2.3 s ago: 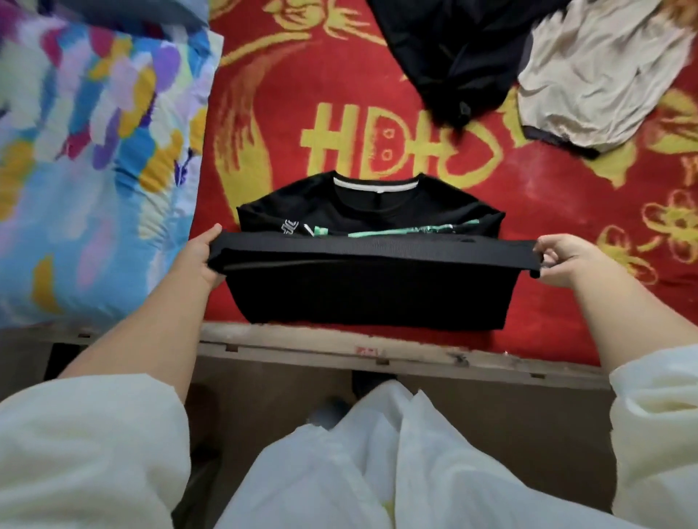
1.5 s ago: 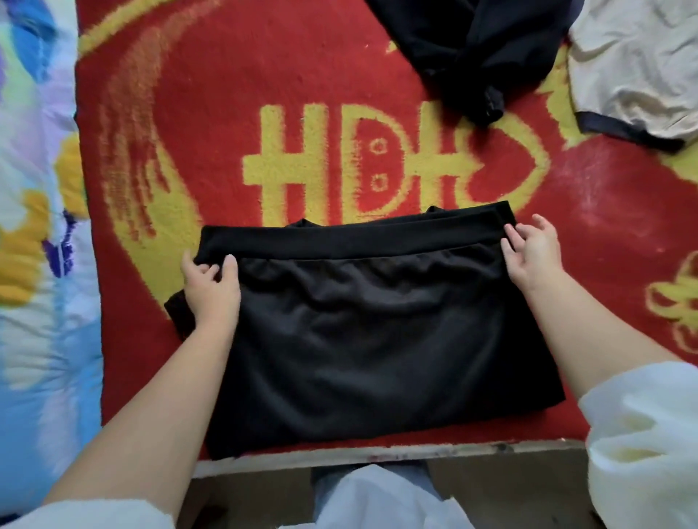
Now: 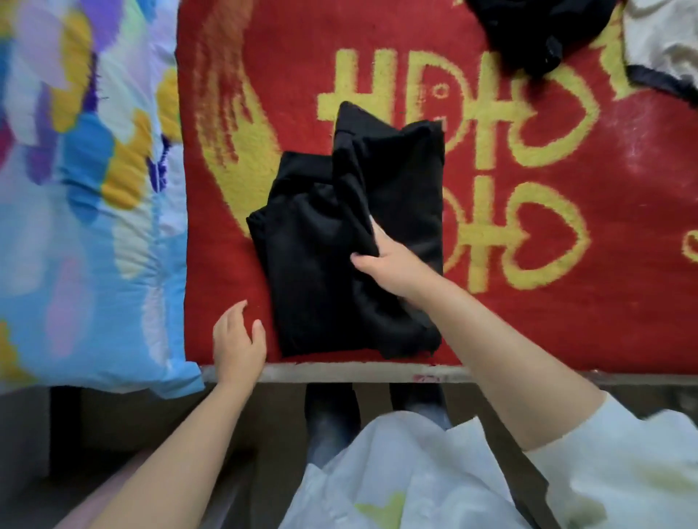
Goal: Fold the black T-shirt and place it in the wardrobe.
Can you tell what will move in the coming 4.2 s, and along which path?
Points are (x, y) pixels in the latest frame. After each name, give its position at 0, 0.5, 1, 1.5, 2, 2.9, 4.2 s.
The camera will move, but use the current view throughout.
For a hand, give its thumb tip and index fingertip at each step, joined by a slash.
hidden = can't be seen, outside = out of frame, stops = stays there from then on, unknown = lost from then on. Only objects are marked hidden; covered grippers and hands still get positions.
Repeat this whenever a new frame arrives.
black T-shirt: (354, 245) (328, 257) (336, 256) (338, 240) (337, 222) (346, 286) hidden
left hand: (253, 322)/(241, 302) (286, 318)/(267, 304) (302, 334)/(299, 322) (256, 243)/(272, 258) (321, 223)/(286, 195) (297, 294)/(299, 295) unknown
right hand: (350, 254)/(355, 205) (404, 302)/(392, 278) (454, 337)/(398, 313) (405, 250)/(395, 237) (357, 204)/(360, 181) (390, 268)/(395, 270) unknown

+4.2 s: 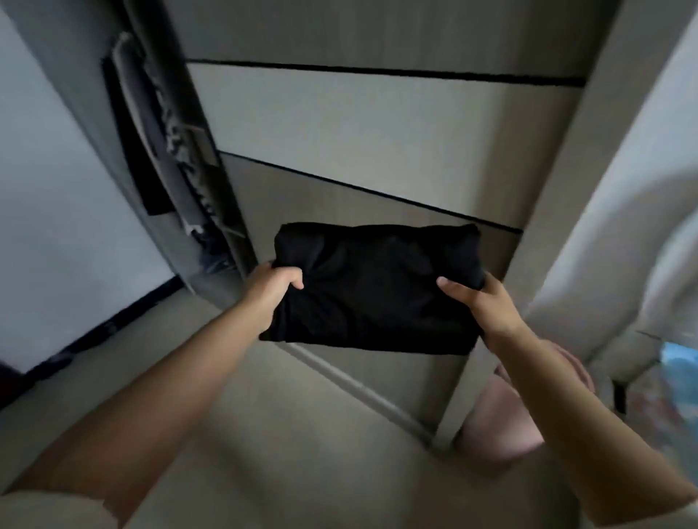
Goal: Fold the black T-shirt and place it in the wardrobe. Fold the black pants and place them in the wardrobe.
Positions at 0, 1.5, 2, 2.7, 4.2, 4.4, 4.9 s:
black T-shirt: (376, 287) (119, 69) (189, 13) (232, 32) hidden hidden hidden
left hand: (305, 283)/(305, 277) (86, 58)/(80, 50) (173, 10)/(166, 1) (212, 26)/(218, 20) (75, 156)/(115, 156) outside/(79, 360) unknown
right hand: (430, 279)/(435, 270) (140, 53)/(159, 55) outside/(218, 3) (237, 26)/(252, 27) outside outside unknown

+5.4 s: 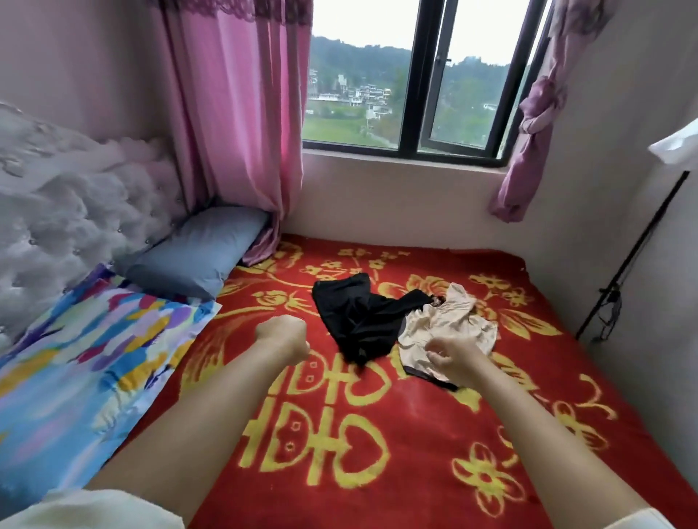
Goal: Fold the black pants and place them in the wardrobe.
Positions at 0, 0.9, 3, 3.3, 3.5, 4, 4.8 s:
black pants: (362, 316) (362, 316) (331, 400) (333, 396) (331, 525) outside (402, 313)
left hand: (307, 337)/(298, 336) (292, 370)/(284, 369) unknown
right hand: (429, 353)/(424, 354) (345, 326)/(351, 316) (358, 332)/(333, 347) (423, 348)/(356, 340) (418, 452)/(358, 485) outside unknown

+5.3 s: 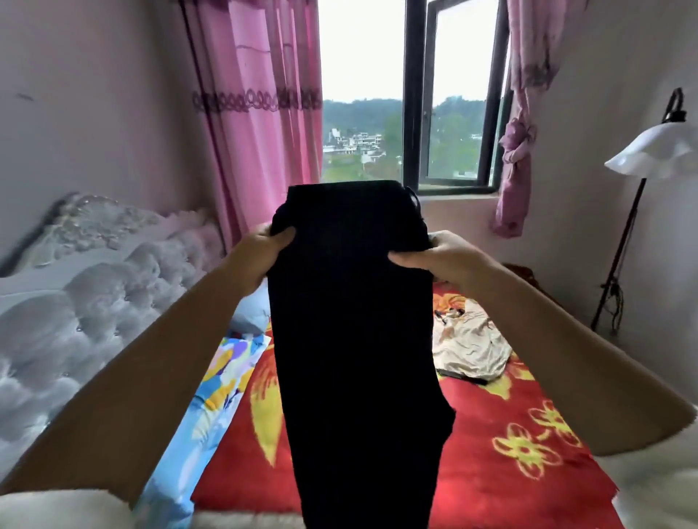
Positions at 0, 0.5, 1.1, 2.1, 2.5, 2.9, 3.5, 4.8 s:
black pants: (358, 360) (350, 307) (354, 401) (353, 474) (361, 472) (363, 483) (350, 441) (358, 420)
left hand: (293, 230)/(305, 231) (321, 240)/(309, 236) (331, 461)/(316, 469) outside outside outside outside/(324, 525) (342, 377)/(349, 381)
right hand: (389, 260)/(397, 262) (366, 247)/(368, 242) (371, 458)/(385, 464) outside outside outside outside (381, 392)/(375, 388)

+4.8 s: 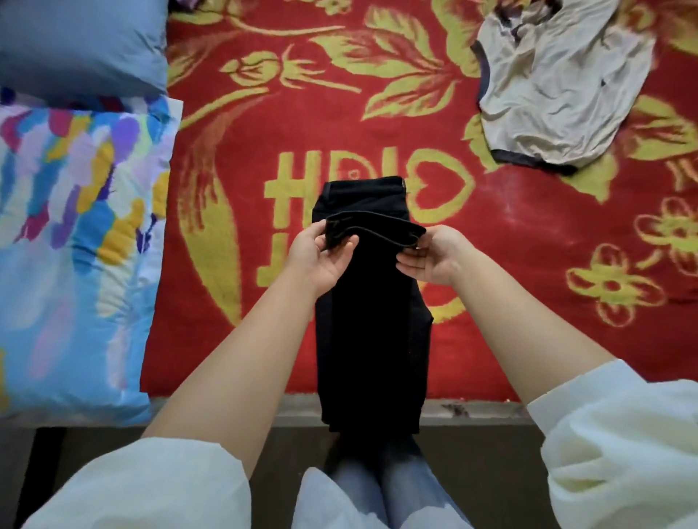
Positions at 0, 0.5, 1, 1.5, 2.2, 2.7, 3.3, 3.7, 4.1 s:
black pants: (371, 311) (368, 264) (363, 268) (363, 292) (357, 242) (357, 221) (353, 256) (235, 294) hidden
left hand: (330, 222)/(347, 231) (337, 208)/(342, 203) (339, 326)/(306, 317) (345, 393)/(336, 384) (303, 209)/(311, 215) (335, 238)/(318, 218) (337, 263)/(333, 258) (223, 311)/(219, 297) unknown
right hand: (413, 242)/(404, 242) (389, 203)/(381, 211) (410, 313)/(421, 299) (400, 400)/(414, 394) (412, 200)/(402, 206) (382, 237)/(392, 224) (373, 266)/(373, 261) (284, 267)/(278, 259) outside

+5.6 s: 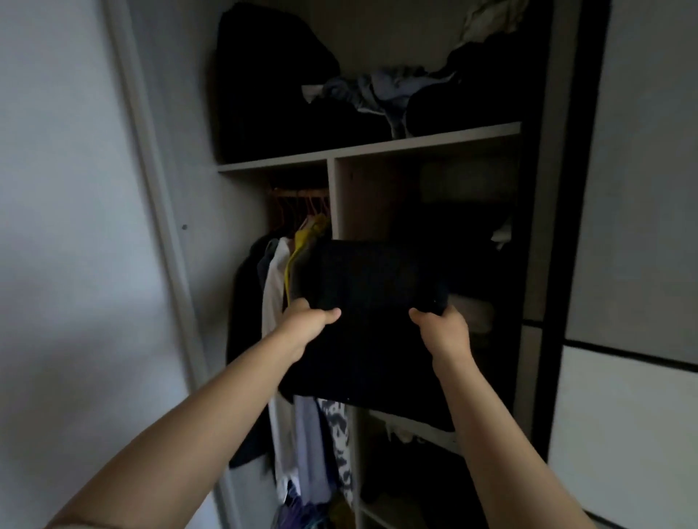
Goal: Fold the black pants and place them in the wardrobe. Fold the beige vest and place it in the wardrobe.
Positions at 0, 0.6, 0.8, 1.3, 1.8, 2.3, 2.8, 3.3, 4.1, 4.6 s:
black pants: (371, 327) (431, 198) (437, 205) (430, 200) (395, 217) hidden hidden hidden hidden hidden
left hand: (341, 304)/(319, 301) (414, 196)/(410, 198) (417, 204)/(409, 191) (417, 221)/(421, 215) (425, 328)/(434, 323) unknown
right hand: (411, 309)/(420, 305) (459, 175)/(471, 192) (474, 201)/(488, 202) (455, 212)/(464, 211) (490, 327)/(502, 327) unknown

